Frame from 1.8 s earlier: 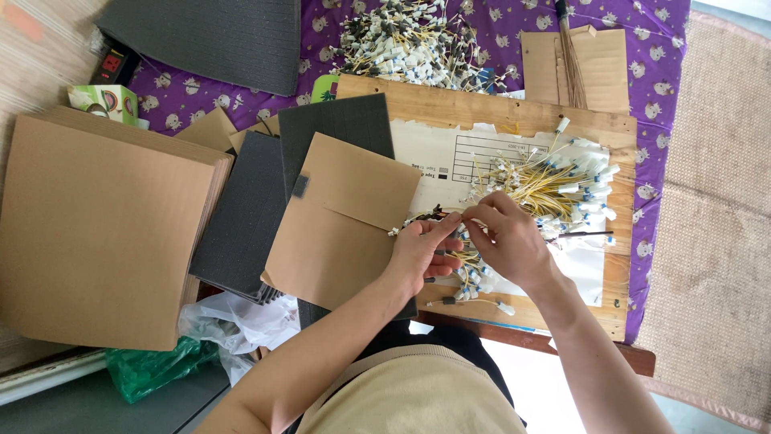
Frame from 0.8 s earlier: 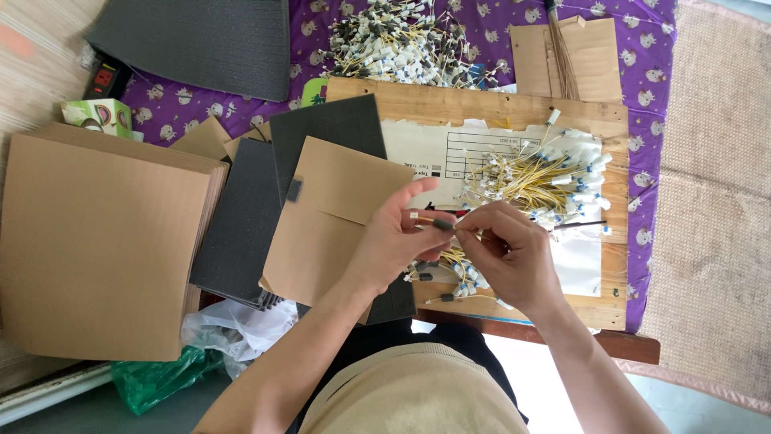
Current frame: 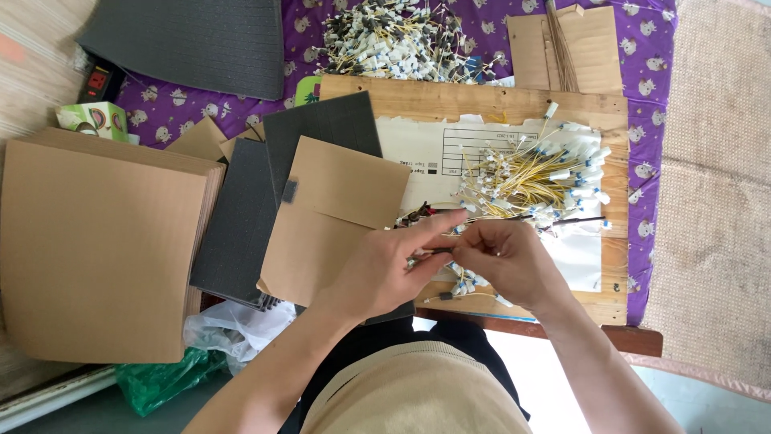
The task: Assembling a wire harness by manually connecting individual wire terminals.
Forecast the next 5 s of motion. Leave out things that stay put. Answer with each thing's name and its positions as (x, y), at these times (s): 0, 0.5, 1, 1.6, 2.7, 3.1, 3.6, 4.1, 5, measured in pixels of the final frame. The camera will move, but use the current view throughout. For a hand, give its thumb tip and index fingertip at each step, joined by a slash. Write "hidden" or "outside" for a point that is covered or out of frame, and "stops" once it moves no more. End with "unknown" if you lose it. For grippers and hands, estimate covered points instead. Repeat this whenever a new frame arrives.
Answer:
small grey foam piece: (289, 190) (289, 190) (287, 194) (279, 193) (316, 196) (346, 192) (409, 240) (440, 220) (445, 219)
yellow wire with white connectors: hidden hidden hidden (513, 174) (544, 147) (474, 185) (449, 210) stops
left hand: (445, 260)/(466, 213) (388, 232)/(400, 221) (288, 207)/(297, 186) (296, 237)/(269, 233) (319, 201)/(300, 206) (342, 207)/(330, 205) (403, 243)/(398, 215) (442, 231)/(434, 227) (444, 224)/(435, 226)
right hand: (458, 255)/(460, 260) (516, 180)/(501, 181) (521, 167)/(510, 168) (516, 176)/(504, 170) (537, 137)/(530, 135) (469, 194)/(460, 183) (454, 217)/(449, 209) (458, 219)/(453, 208) (459, 221)/(454, 208)

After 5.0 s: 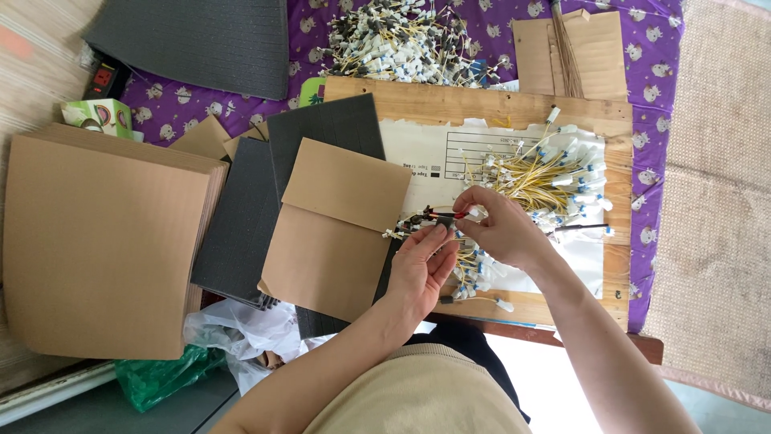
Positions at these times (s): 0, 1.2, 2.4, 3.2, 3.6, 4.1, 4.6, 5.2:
brown backing paper sheet: (336, 228) (336, 228) (336, 228) (338, 228) (333, 243) (209, 369) (196, 397) hidden
small grey foam piece: (445, 223) (454, 230) (456, 251) hidden hidden hidden hidden hidden
yellow wire with white connectors: (455, 216) (467, 228) (465, 252) hidden hidden hidden hidden hidden
left hand: (444, 227)/(435, 230) (453, 236)/(446, 221) (453, 258)/(466, 239) (308, 199)/(266, 172) (291, 211)/(282, 211) (162, 401)/(163, 394) outside/(157, 424) (198, 291)/(190, 285)
right hand: (459, 225)/(454, 212) (472, 227)/(475, 234) (455, 255)/(455, 265) (439, 297)/(440, 229) (441, 285)/(444, 230) (477, 246)/(466, 251) (453, 208)/(452, 207) (446, 215)/(441, 208)

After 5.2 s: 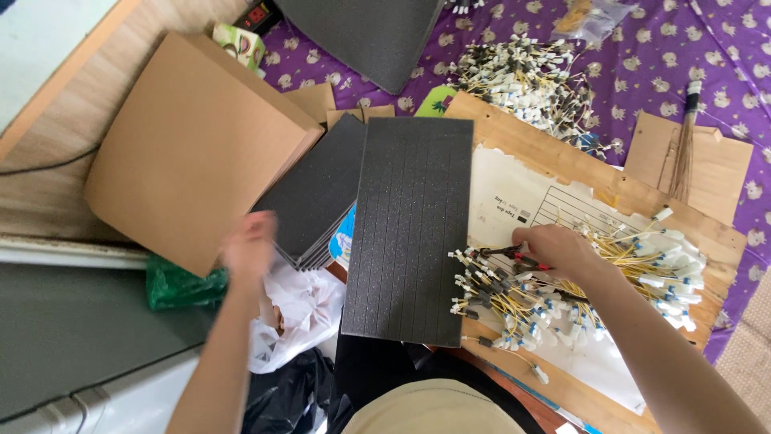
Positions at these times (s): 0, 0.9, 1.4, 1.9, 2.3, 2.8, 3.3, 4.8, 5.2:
dark grey pre-cut foam sheet: (410, 230) (418, 222) (402, 208) (293, 236) (387, 256) (377, 253) (375, 252) (378, 244) (378, 245)
yellow wire with white connectors: hidden (582, 167) (547, 183) (649, 254) (562, 275) (536, 255) stops
left hand: (266, 223)/(261, 215) (364, 183)/(377, 120) (449, 235)/(473, 176) (355, 187)/(365, 171) (453, 189)/(447, 184) (450, 187)/(452, 183) (450, 187)/(450, 185) (458, 196)/(462, 183) (459, 185)/(456, 185)
right hand: (523, 257)/(519, 250) (568, 173)/(569, 161) (471, 211)/(495, 185) (632, 264)/(626, 223) (570, 289)/(561, 269) (544, 268)/(536, 258) (541, 260)/(535, 249) (538, 270)/(527, 261) (542, 270)/(531, 260)

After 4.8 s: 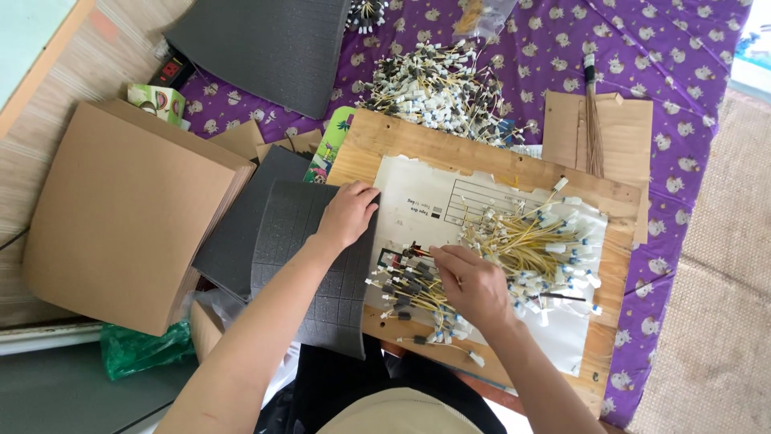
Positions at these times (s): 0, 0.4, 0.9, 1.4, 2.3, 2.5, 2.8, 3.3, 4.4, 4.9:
yellow wire with white connectors: (431, 253) (435, 253) (436, 252) (437, 252) (440, 254) (439, 252) (441, 254) (439, 255) (431, 275) (433, 290)
small grey foam piece: hidden hidden hidden (374, 203) (425, 265) (429, 263) (429, 258) (429, 257) (420, 270) (427, 288)
left hand: (375, 206)/(378, 193) (378, 195)/(376, 195) (381, 200)/(373, 203) (377, 214)/(366, 210) (420, 278)/(414, 272) (424, 274)/(418, 270) (426, 269)/(418, 266) (433, 253)/(422, 262) (394, 243)/(413, 237) (430, 303)/(435, 286)
right hand: (440, 263)/(428, 257) (444, 262)/(431, 255) (447, 259)/(432, 254) (446, 259)/(433, 253) (444, 260)/(434, 240) (444, 261)/(435, 241) (442, 260)/(434, 241) (445, 264)/(437, 244) (439, 278)/(429, 282) (441, 296)/(437, 302)

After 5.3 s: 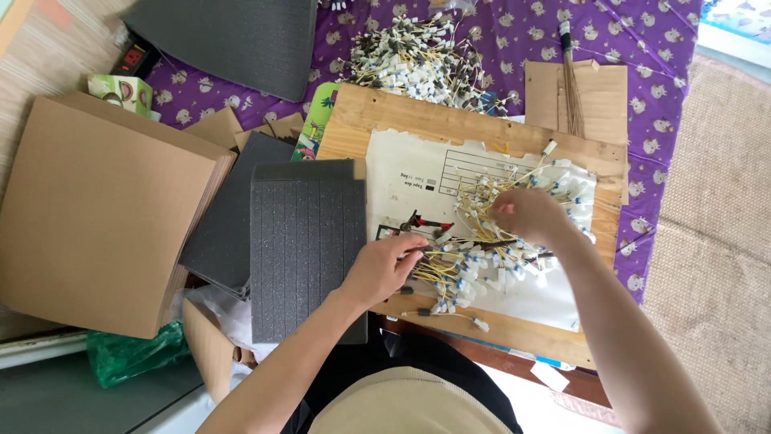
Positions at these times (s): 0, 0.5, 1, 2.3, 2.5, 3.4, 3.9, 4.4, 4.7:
yellow wire with white connectors: hidden (490, 214) (522, 193) (439, 225) (438, 226) (455, 245) (448, 253) (440, 249) (438, 243)
small grey foam piece: hidden hidden (358, 194) (429, 234) (430, 233) (438, 248) (433, 248) (416, 250) (415, 244)
left hand: (419, 255)/(426, 245) (361, 215)/(361, 180) (360, 212)/(348, 196) (432, 233)/(422, 236) (433, 230)/(422, 241) (441, 262)/(431, 233) (415, 229)/(420, 206) (436, 273)/(435, 246) (419, 251)/(421, 238)
right hand: (495, 213)/(491, 212) (479, 219)/(486, 220) (505, 197)/(501, 184) (448, 238)/(439, 227) (448, 238)/(442, 228) (458, 246)/(454, 250) (451, 256)/(448, 259) (471, 270)/(456, 271) (489, 226)/(495, 225)

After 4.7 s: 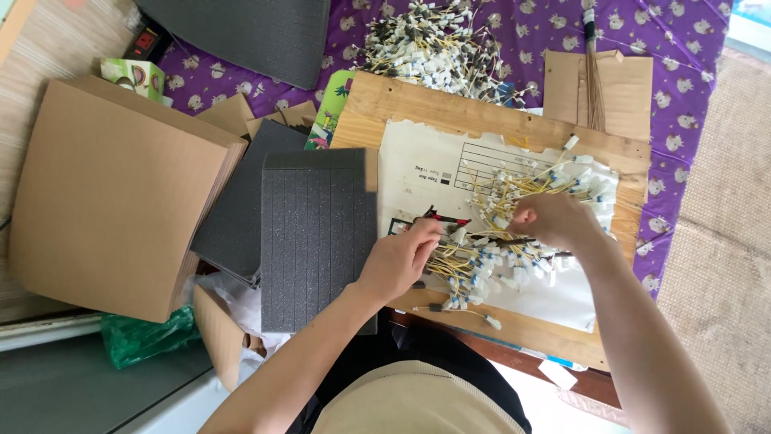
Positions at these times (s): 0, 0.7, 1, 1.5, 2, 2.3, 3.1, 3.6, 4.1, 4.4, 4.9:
small bunch of yellow wires: (516, 219) (523, 192) (543, 174) (490, 195) (474, 211) (480, 216) (480, 221) (478, 224) (485, 220) (489, 222) (488, 226)
small grey foam piece: hidden hidden hidden hidden hidden (372, 204) (451, 235) (449, 229) (448, 232) (450, 222) (449, 229)
left hand: (434, 245)/(437, 233) (427, 245)/(429, 243) (420, 242)/(427, 243) (372, 204)/(376, 171) (368, 222)/(365, 208) (371, 219)/(361, 203) (445, 245)/(440, 242) (447, 234)/(441, 235) (435, 234)/(437, 259) (424, 200)/(454, 216) (458, 239)/(445, 212)
right hand: (507, 222)/(514, 222) (511, 196)/(509, 201) (531, 176)/(524, 183) (467, 206)/(464, 204) (460, 222)/(460, 216) (461, 230)/(466, 222) (461, 228)/(464, 217) (461, 232)/(463, 220) (460, 225)/(468, 218) (463, 234)/(471, 228) (465, 233)/(471, 230)

